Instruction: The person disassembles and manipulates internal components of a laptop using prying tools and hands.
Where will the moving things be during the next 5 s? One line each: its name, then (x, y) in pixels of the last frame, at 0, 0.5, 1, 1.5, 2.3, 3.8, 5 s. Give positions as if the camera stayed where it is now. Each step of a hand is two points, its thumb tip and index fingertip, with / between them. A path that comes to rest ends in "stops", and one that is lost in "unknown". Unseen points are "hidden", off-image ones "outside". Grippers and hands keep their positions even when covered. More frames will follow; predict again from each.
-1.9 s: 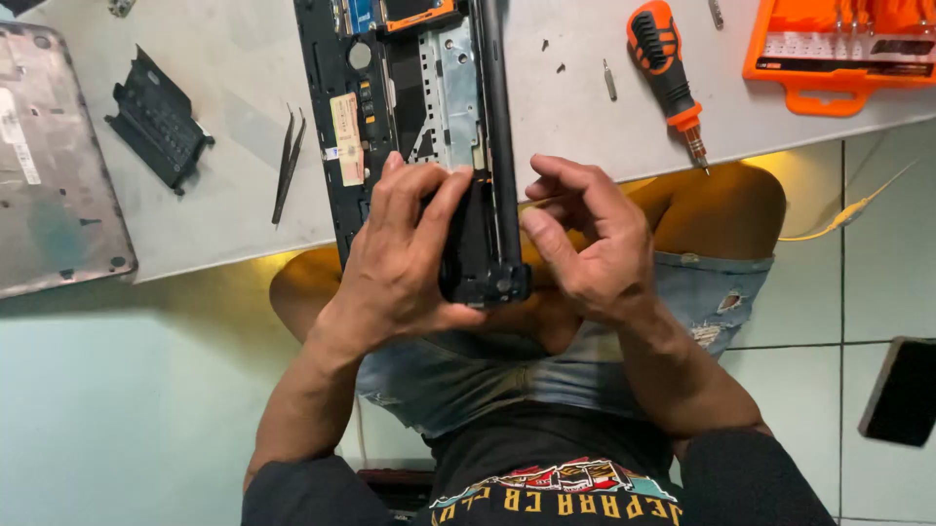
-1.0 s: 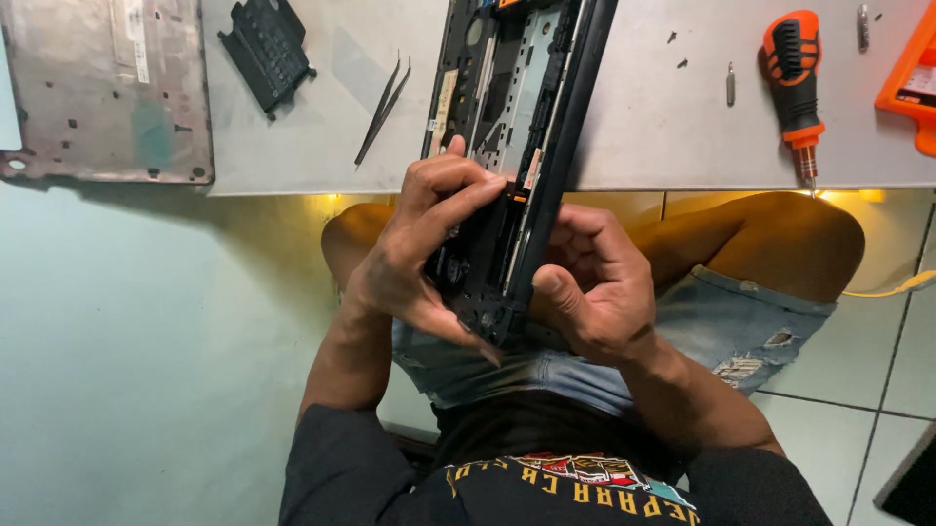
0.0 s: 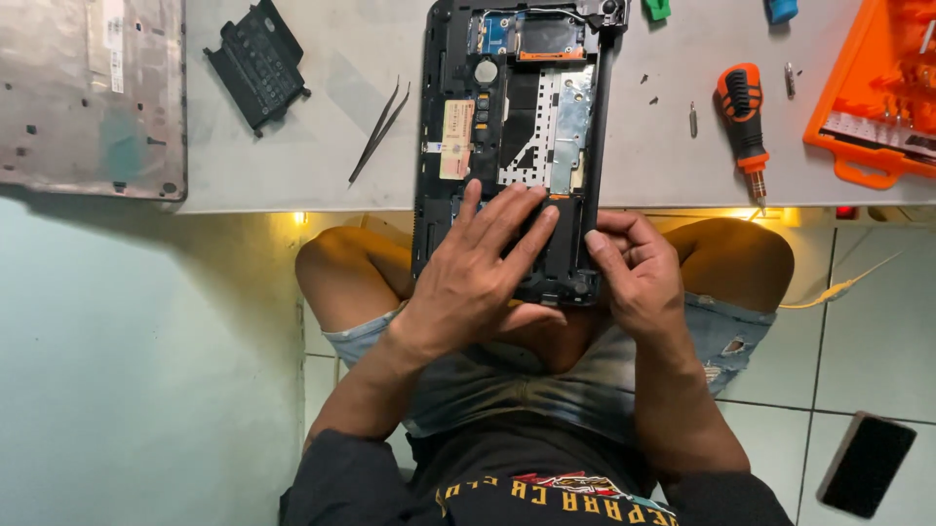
black laptop with exposed internals: (515, 146) (510, 141) (504, 162) (524, 156) (483, 112) (467, 128) (418, 104)
thin white and black antenna wires: (534, 13) (534, 13) (534, 13) (534, 13) (534, 13) (349, 128) (318, 122)
left hand: (569, 319)/(554, 211) (425, 256)/(390, 215) (475, 297)/(464, 272) (522, 334)/(520, 309) (333, 216)/(309, 206) (362, 207)/(349, 149) (294, 115)/(301, 113)
right hand: (593, 238)/(586, 222) (599, 270)/(614, 220) (638, 286)/(669, 225) (663, 231)/(689, 225) (608, 219)/(605, 54) (611, 212)/(633, 140) (421, 226)/(447, 160)

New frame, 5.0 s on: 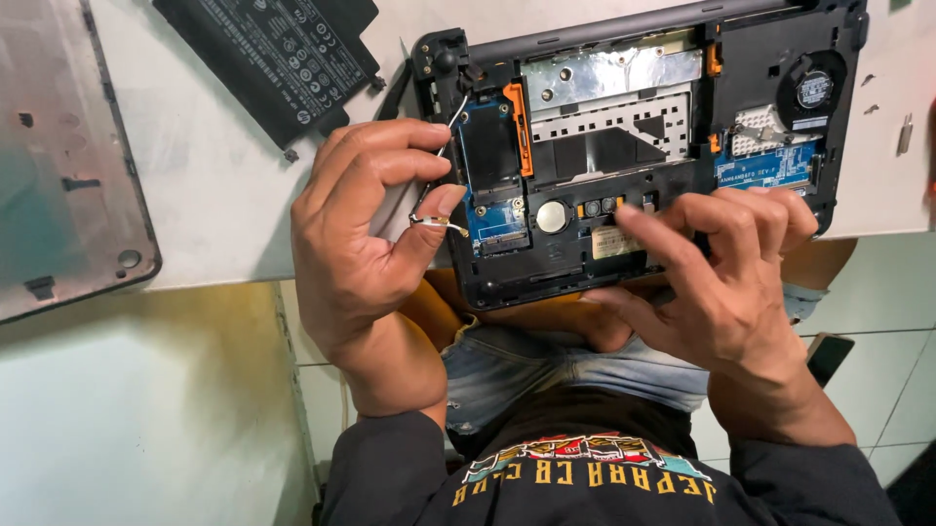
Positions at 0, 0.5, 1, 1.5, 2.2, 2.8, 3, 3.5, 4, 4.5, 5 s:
black laptop with exposed internals: (643, 153) (643, 152) (632, 147) (633, 144) (640, 146) (643, 141) (640, 137) (643, 136) (646, 138) (652, 135) (641, 142)
thin white and black antenna wires: (436, 164) (435, 157) (430, 157) (436, 154) (439, 161) (443, 155) (447, 153) (459, 148) stops
left hand: (452, 187)/(442, 170) (452, 183)/(441, 165) (449, 180)/(435, 164) (446, 171)/(430, 167) (448, 175)/(429, 168) (445, 172)/(427, 165) (449, 173)/(428, 167) (448, 175)/(423, 169) (444, 175)/(420, 169) (454, 170)/(426, 165) (468, 178)/(439, 164)
right hand: (583, 297)/(627, 210) (588, 294)/(618, 236) (585, 298)/(617, 241) (593, 292)/(615, 241) (598, 290)/(627, 232) (669, 288)/(724, 179) (665, 283)/(721, 179) (675, 282)/(727, 185) (705, 251)/(752, 164) (713, 235)/(752, 155) (763, 225)/(795, 167)

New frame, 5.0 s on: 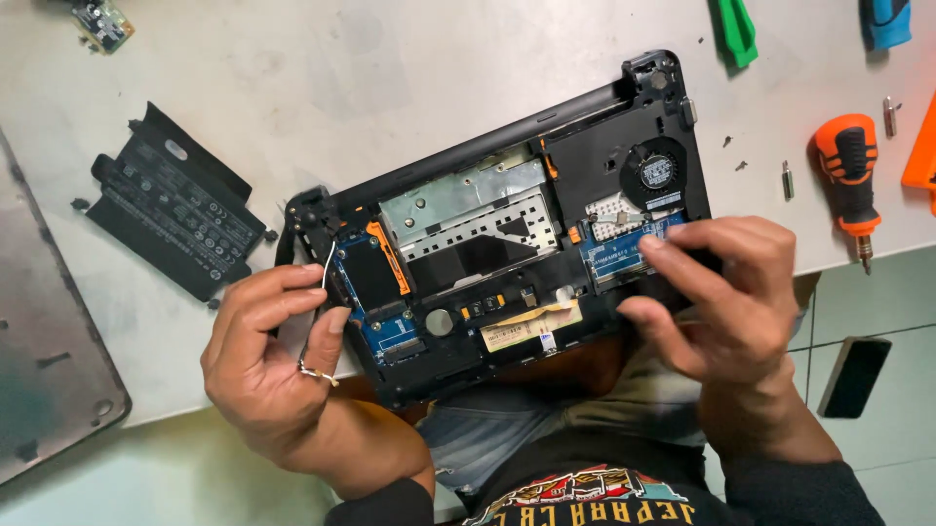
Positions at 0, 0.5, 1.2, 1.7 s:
black laptop with exposed internals: (505, 241) (501, 243) (568, 238) (573, 230)
thin white and black antenna wires: (320, 295) (323, 301) (302, 294) (263, 270)
left hand: (341, 309)/(315, 300) (346, 301)/(311, 267) (302, 297)/(300, 293) (275, 262)/(259, 270)
right hand: (630, 305)/(650, 246) (660, 242)/(693, 171) (682, 257)/(694, 193) (694, 248)/(703, 192)

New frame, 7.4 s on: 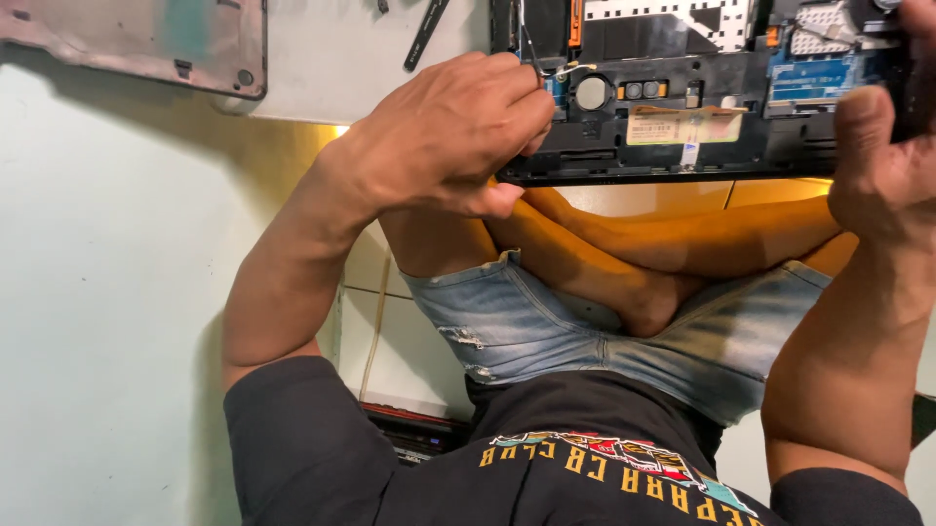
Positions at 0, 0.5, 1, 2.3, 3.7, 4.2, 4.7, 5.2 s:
black laptop with exposed internals: (702, 66) (692, 66) (697, 61) (685, 76) (673, 65) (669, 67) (652, 91) (647, 130)
left hand: (508, 198)/(510, 143) (507, 187)/(513, 145) (520, 190)/(516, 144) (527, 207)/(495, 180) (535, 225)/(488, 207) (537, 218)/(488, 200) (507, 212)/(484, 190) (503, 214)/(480, 192)

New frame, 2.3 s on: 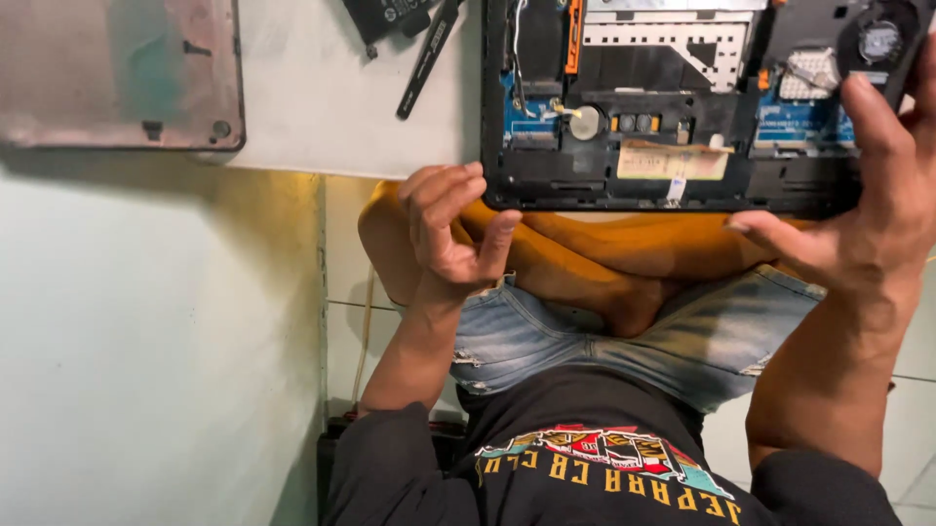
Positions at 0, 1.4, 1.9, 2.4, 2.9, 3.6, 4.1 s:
black laptop with exposed internals: (680, 88) (668, 74) (665, 76) (650, 103) (643, 145) (643, 153) (652, 142)
left hand: (512, 216)/(479, 186) (516, 231)/(470, 213) (520, 224)/(469, 205) (490, 218)/(467, 196) (485, 220)/(461, 197) (480, 211)/(442, 162) (497, 202)/(462, 156)
right hand: (734, 223)/(860, 79) (572, 206)/(590, 199) (569, 203)/(593, 197) (562, 209)/(575, 187) (559, 242)/(535, 214) (529, 240)/(536, 228) (541, 229)/(523, 233)

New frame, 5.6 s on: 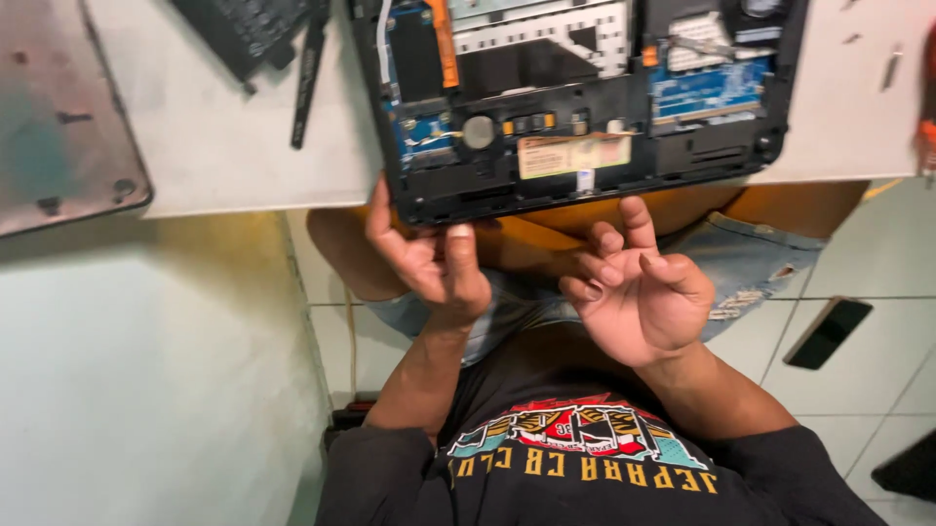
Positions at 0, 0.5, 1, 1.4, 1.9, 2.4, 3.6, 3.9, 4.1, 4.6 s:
black laptop with exposed internals: (578, 80) (545, 83) (561, 77) (562, 99) (565, 136) (569, 150) (555, 92) (573, 145) (566, 159) (567, 158)
green plastic pry tool: hidden hidden hidden hidden hidden hidden hidden hidden (739, 210) (552, 251)
left hand: (468, 218)/(384, 175) (453, 225)/(368, 181) (456, 233)/(380, 189) (453, 228)/(381, 185) (445, 227)/(382, 187) (445, 232)/(391, 190) (430, 211)/(372, 185) (420, 237)/(396, 214) (416, 243)/(386, 205) (408, 238)/(385, 200)
right hand: (656, 267)/(634, 195) (760, 266)/(714, 178) (696, 193)/(779, 97) (676, 182)/(757, 96) (679, 192)/(727, 132) (698, 198)/(736, 139) unknown

